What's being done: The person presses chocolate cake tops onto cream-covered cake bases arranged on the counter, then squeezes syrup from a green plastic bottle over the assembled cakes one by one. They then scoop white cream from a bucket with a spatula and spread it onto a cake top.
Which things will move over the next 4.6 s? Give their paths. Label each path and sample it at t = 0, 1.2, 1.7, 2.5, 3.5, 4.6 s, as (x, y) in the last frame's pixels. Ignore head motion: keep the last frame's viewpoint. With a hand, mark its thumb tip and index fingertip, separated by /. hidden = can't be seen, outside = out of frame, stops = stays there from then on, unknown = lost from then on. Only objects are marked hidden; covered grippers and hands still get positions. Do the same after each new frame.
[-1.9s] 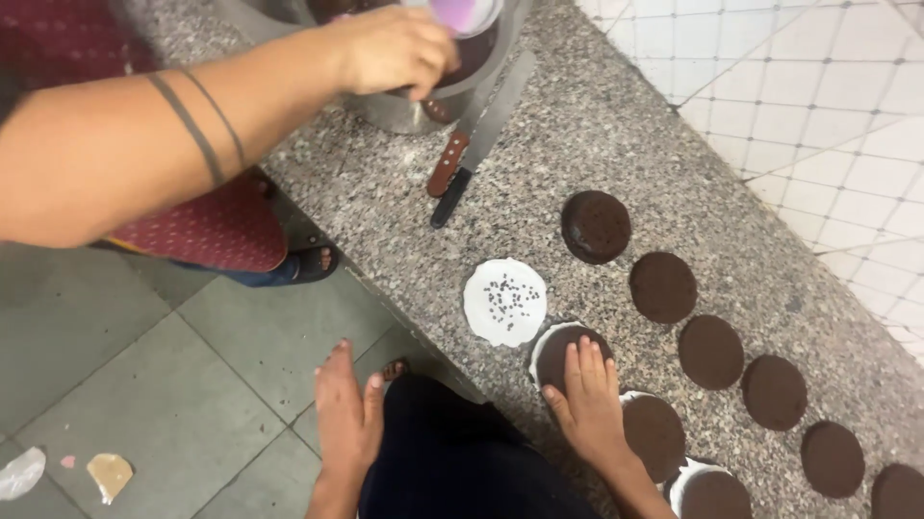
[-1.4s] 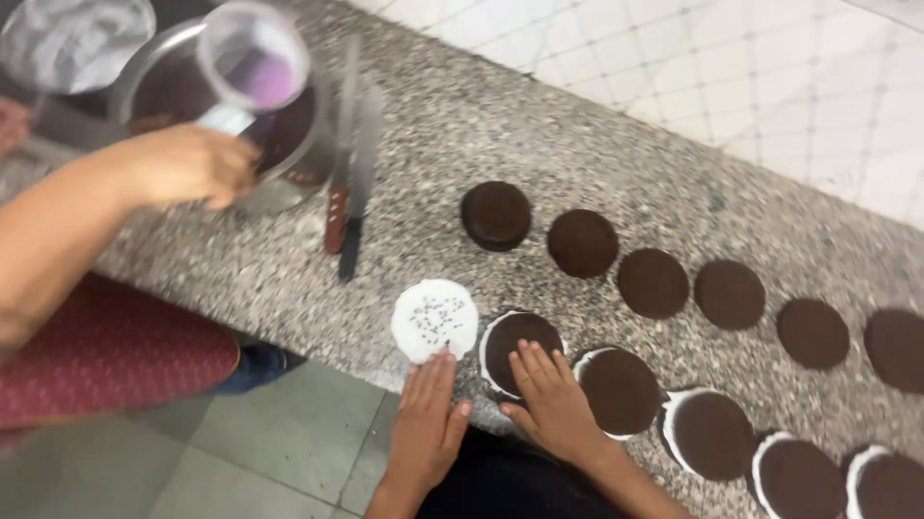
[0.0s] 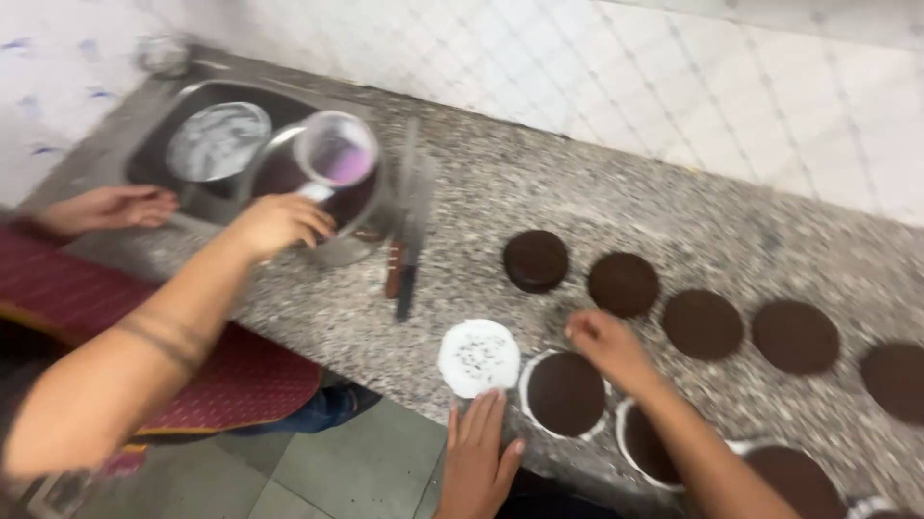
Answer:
small round chocolate cake layer: (537, 258) (516, 273) (483, 347) (485, 360) stops
left hand: (520, 445)/(501, 399) (369, 458)/(336, 433) (365, 441)/(340, 411) (487, 372)/(478, 331) (510, 371)/(506, 335) (372, 409)/(355, 379)
right hand: (570, 332)/(576, 326) (510, 288)/(516, 267) (471, 374)/(460, 353) (588, 497)/(587, 516) (593, 504)/outside (483, 388)/(489, 347)

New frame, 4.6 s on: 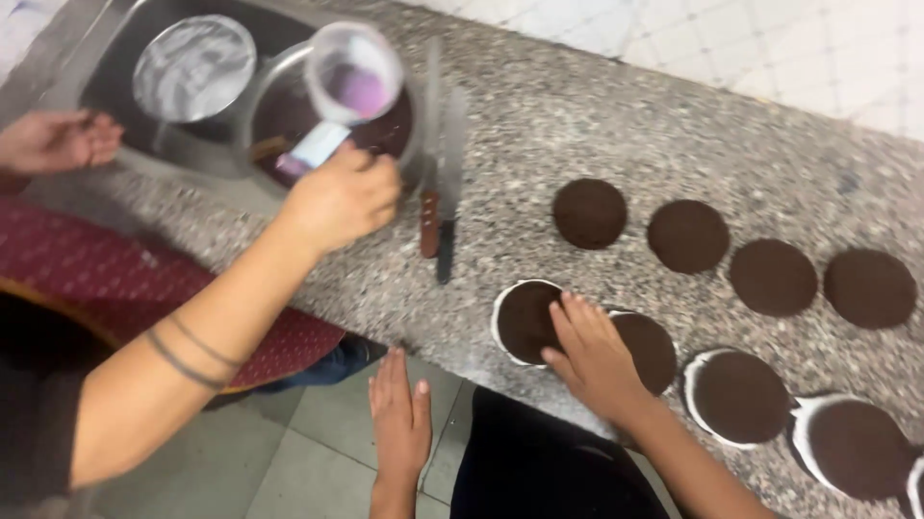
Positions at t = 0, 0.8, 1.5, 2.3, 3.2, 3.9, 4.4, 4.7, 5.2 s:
left hand: (423, 382)/(399, 350) (385, 418)/(362, 389) (500, 377)/(484, 330) (565, 368)/(549, 316) (569, 349)/(565, 305) (579, 349)/(576, 306) (661, 398)/(665, 348) (663, 394)/(668, 344) (658, 382)/(659, 333)
right hand: (549, 357)/(553, 312) (513, 340)/(526, 292) (521, 367)/(524, 331) (681, 453)/(660, 475) (679, 450)/(660, 473) (678, 450)/(662, 473) (674, 473)/(662, 490) (675, 503)/(667, 512) outside/(700, 513)

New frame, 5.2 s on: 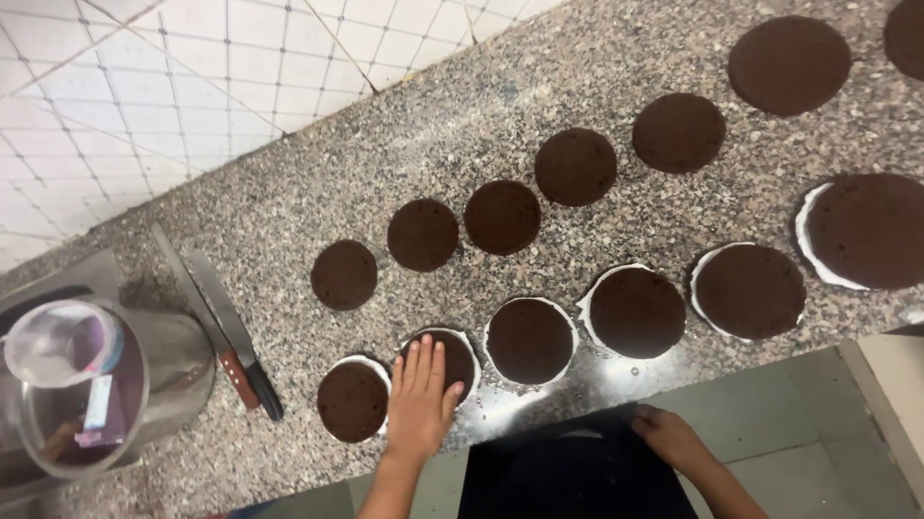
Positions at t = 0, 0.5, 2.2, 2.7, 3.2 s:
left hand: (458, 384)/(435, 343) (532, 432)/(523, 401) unknown

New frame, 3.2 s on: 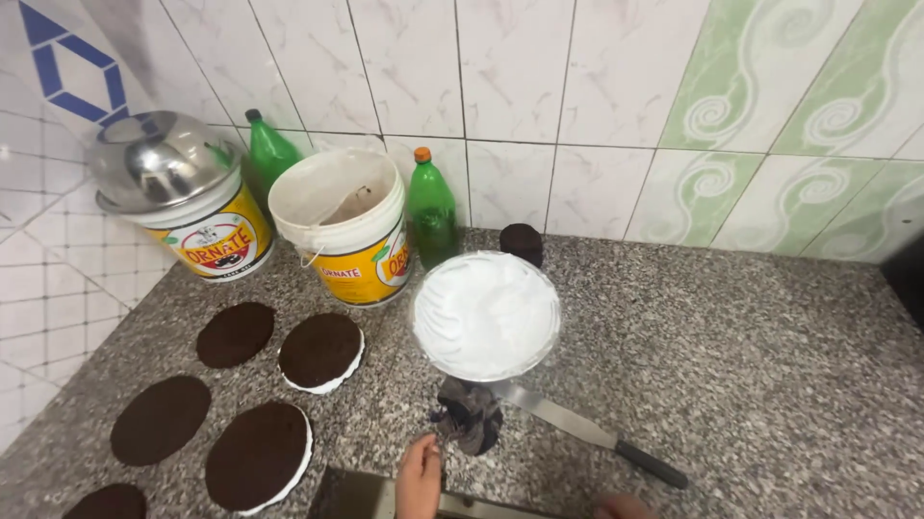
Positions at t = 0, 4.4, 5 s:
left hand: (436, 447)/(434, 437) outside (407, 477)/(403, 442)
right hand: outside/(598, 511) (520, 475)/(523, 476) (453, 407)/(490, 344)

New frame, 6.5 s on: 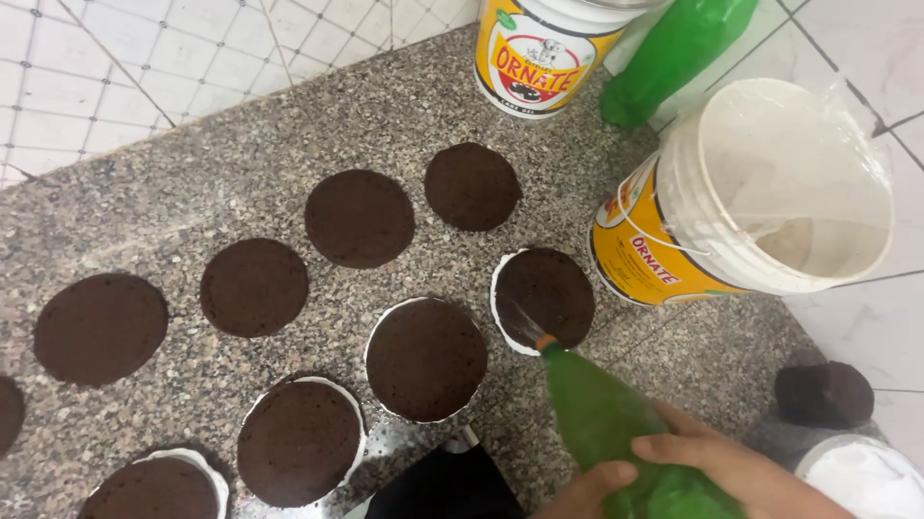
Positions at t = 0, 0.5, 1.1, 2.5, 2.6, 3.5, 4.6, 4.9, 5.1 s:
green plastic bottle with orange cap: (624, 440) (646, 422) (654, 462) (634, 481) (643, 481) (642, 492) outside (518, 506) outside
left hand: (623, 468)/(643, 428) (593, 398)/(635, 399) (628, 465)/(659, 451) (597, 453)/(620, 453) (615, 453)/(643, 458) (611, 472)/(622, 461) outside/(534, 464) (483, 451)/(514, 431) (524, 491)/(559, 467)
right hand: (642, 429)/(635, 414) (600, 371)/(588, 345) (649, 435)/(633, 409) (611, 434)/(622, 402) (626, 429)/(634, 403) (629, 450)/(634, 427) (512, 516)/(486, 428) (470, 437)/(485, 365) (519, 467)/(540, 403)

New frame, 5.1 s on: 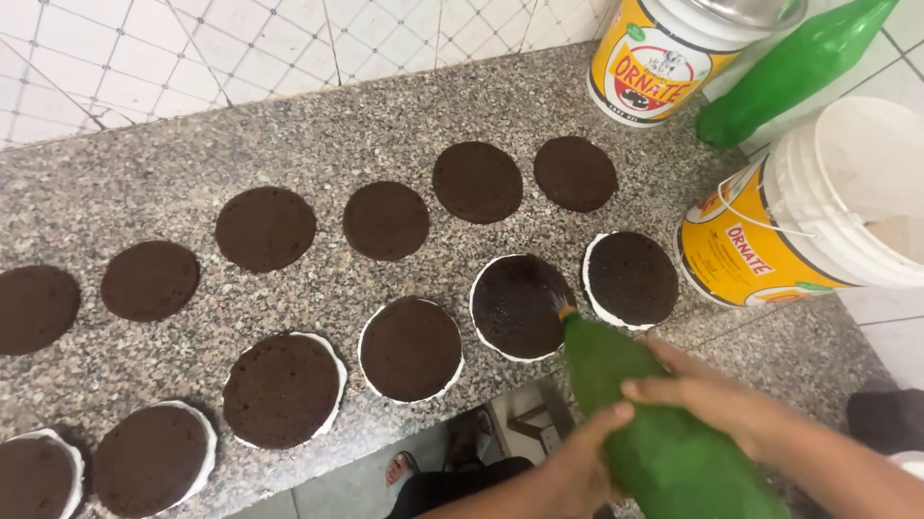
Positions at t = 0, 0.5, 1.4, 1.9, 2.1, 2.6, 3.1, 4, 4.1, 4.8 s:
green plastic bottle with orange cap: (657, 425) (632, 462) (615, 448) (627, 453) (598, 472) (607, 473) (609, 441) (489, 469) (474, 483) (485, 487)
left hand: (625, 407)/(646, 408) (613, 452)/(632, 452) (589, 439)/(609, 426) (592, 431)/(614, 434) (577, 463)/(595, 448) (565, 444)/(582, 444) (571, 412)/(585, 413) (466, 471)/(482, 443) (452, 492)/(462, 444) (431, 471)/(492, 450)
right hand: (626, 381)/(634, 350) (614, 429)/(627, 394) (587, 415)/(596, 374) (597, 401)/(606, 373) (585, 441)/(575, 393) (576, 421)/(565, 370) (580, 390)/(579, 345) (447, 463)/(454, 384) (422, 490)/(423, 399) (425, 463)/(436, 380)

